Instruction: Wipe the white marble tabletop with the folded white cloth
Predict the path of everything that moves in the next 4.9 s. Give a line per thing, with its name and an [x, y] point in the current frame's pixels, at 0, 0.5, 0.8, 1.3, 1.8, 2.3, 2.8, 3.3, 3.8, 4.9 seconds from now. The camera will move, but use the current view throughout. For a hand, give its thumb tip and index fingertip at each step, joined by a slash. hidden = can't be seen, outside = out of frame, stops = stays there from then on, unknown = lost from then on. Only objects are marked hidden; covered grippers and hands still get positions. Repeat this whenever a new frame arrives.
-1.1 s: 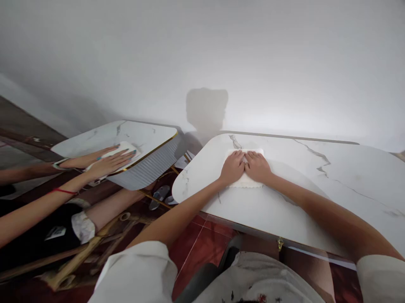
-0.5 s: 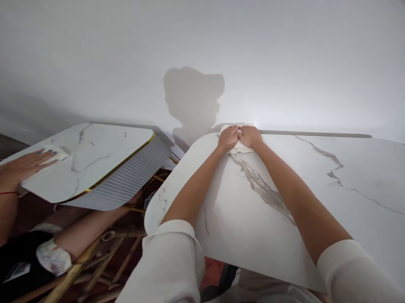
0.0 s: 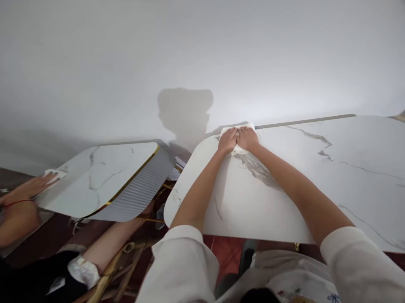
folded white cloth: [238, 138] [238, 189] [260, 201] [267, 148] [257, 132] [256, 145] [272, 198] [311, 170] [287, 131] [281, 181]
left hand: [235, 135]/[240, 130] [232, 184]/[236, 170] [255, 196]/[258, 177] [264, 143]/[269, 137] [255, 127]/[261, 126] [254, 142]/[258, 134] [269, 194]/[270, 175] [307, 164]/[309, 152] [285, 125]/[290, 124] [278, 177]/[281, 163]
right hand: [238, 135]/[239, 131] [237, 187]/[236, 171] [263, 198]/[256, 181] [269, 144]/[266, 138] [259, 126]/[258, 125] [256, 143]/[256, 134] [276, 196]/[269, 178] [313, 164]/[304, 154] [289, 125]/[286, 124] [284, 179]/[279, 164]

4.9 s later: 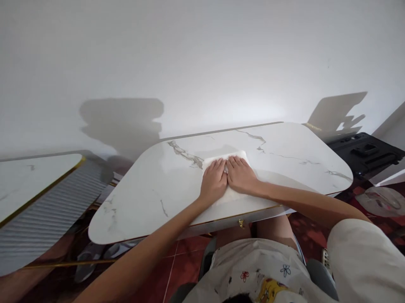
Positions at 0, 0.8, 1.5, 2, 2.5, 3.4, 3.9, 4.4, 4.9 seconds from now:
folded white cloth: [227, 174] [262, 147] [252, 130] [255, 162] [289, 175] [264, 129] [266, 145] [300, 175] [308, 147]
left hand: [223, 171]/[227, 160] [260, 144]/[261, 136] [251, 128]/[254, 127] [253, 160]/[254, 148] [289, 174]/[282, 158] [266, 126]/[265, 124] [267, 143]/[267, 136] [302, 172]/[298, 159] [309, 142]/[306, 134]
right hand: [227, 171]/[225, 161] [264, 142]/[258, 136] [254, 128]/[252, 126] [257, 159]/[253, 150] [292, 169]/[281, 158] [268, 126]/[263, 123] [269, 141]/[264, 136] [304, 170]/[295, 158] [310, 141]/[302, 136]

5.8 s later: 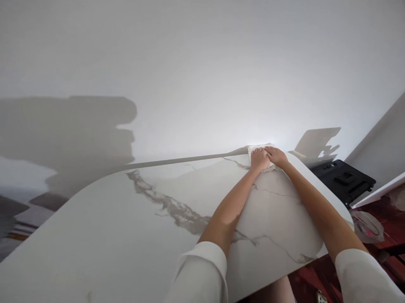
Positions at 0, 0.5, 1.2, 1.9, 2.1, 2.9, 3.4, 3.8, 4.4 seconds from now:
folded white cloth: [263, 157] [208, 165] [93, 207] outside [96, 271] [135, 181] [117, 202] outside [156, 221]
left hand: [267, 154]/[266, 150] [203, 164]/[204, 154] [85, 201]/[102, 189] outside/[71, 275] [87, 260]/[108, 231] [127, 172]/[139, 165] [111, 196]/[128, 182] outside/[73, 259] [150, 213]/[157, 197]
right hand: [268, 153]/[263, 149] [209, 163]/[207, 157] [77, 208]/[89, 191] outside/[31, 298] [85, 271]/[86, 245] [128, 175]/[135, 167] [109, 199]/[120, 183] outside/[52, 272] [153, 219]/[151, 205]

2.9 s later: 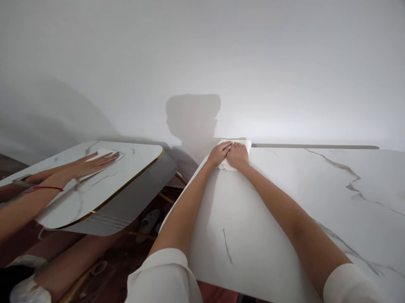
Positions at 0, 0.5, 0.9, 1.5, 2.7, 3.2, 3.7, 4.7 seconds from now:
folded white cloth: [232, 155] [225, 168] [209, 224] [252, 191] [244, 172] [249, 244] [284, 190] [269, 154]
left hand: [228, 148]/[233, 143] [222, 163]/[229, 155] [204, 217]/[212, 198] [249, 183]/[251, 172] [240, 168]/[245, 159] [244, 237]/[245, 211] [283, 185]/[282, 171] [267, 150]/[269, 147]
right hand: [230, 150]/[232, 145] [224, 165]/[227, 155] [207, 225]/[208, 202] [254, 190]/[249, 177] [243, 171]/[243, 159] [252, 250]/[243, 221] [288, 188]/[279, 174] [271, 152]/[268, 145]

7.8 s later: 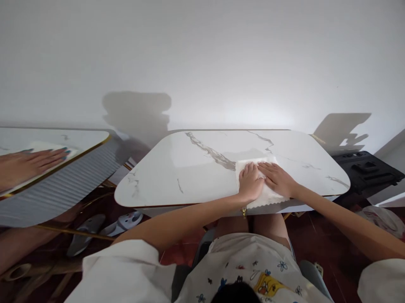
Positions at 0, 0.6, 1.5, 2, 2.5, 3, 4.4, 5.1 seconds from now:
folded white cloth: [260, 180] [260, 142] [255, 142] [262, 180] [286, 164] [272, 139] [291, 180] [293, 143]
left hand: [259, 178]/[257, 164] [257, 138]/[260, 136] [253, 138]/[255, 137] [259, 176]/[258, 163] [285, 159]/[283, 151] [272, 135]/[273, 131] [292, 176]/[288, 164] [296, 140]/[293, 135]
right hand: [264, 178]/[255, 167] [260, 138]/[257, 134] [256, 139]/[254, 134] [263, 177]/[257, 165] [288, 160]/[281, 152] [274, 136]/[270, 132] [295, 176]/[286, 164] [295, 140]/[290, 136]

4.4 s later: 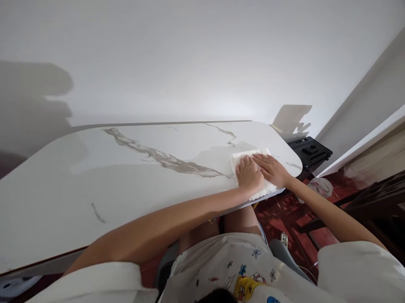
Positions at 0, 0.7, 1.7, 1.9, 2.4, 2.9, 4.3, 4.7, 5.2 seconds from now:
folded white cloth: [256, 173] [255, 135] [249, 146] [261, 161] [284, 153] [262, 132] [49, 164] [0, 238] [108, 168]
left hand: [256, 169]/[252, 156] [258, 131]/[255, 126] [250, 143]/[250, 136] [261, 156]/[259, 147] [285, 150]/[281, 142] [264, 129]/[262, 123] [28, 161]/[44, 148] outside [95, 164]/[105, 151]
right hand: [259, 168]/[250, 157] [256, 131]/[252, 128] [252, 143]/[248, 136] [262, 156]/[256, 147] [284, 148]/[277, 143] [264, 128]/[259, 125] [25, 160]/[54, 147] outside/[2, 206] [102, 164]/[108, 153]

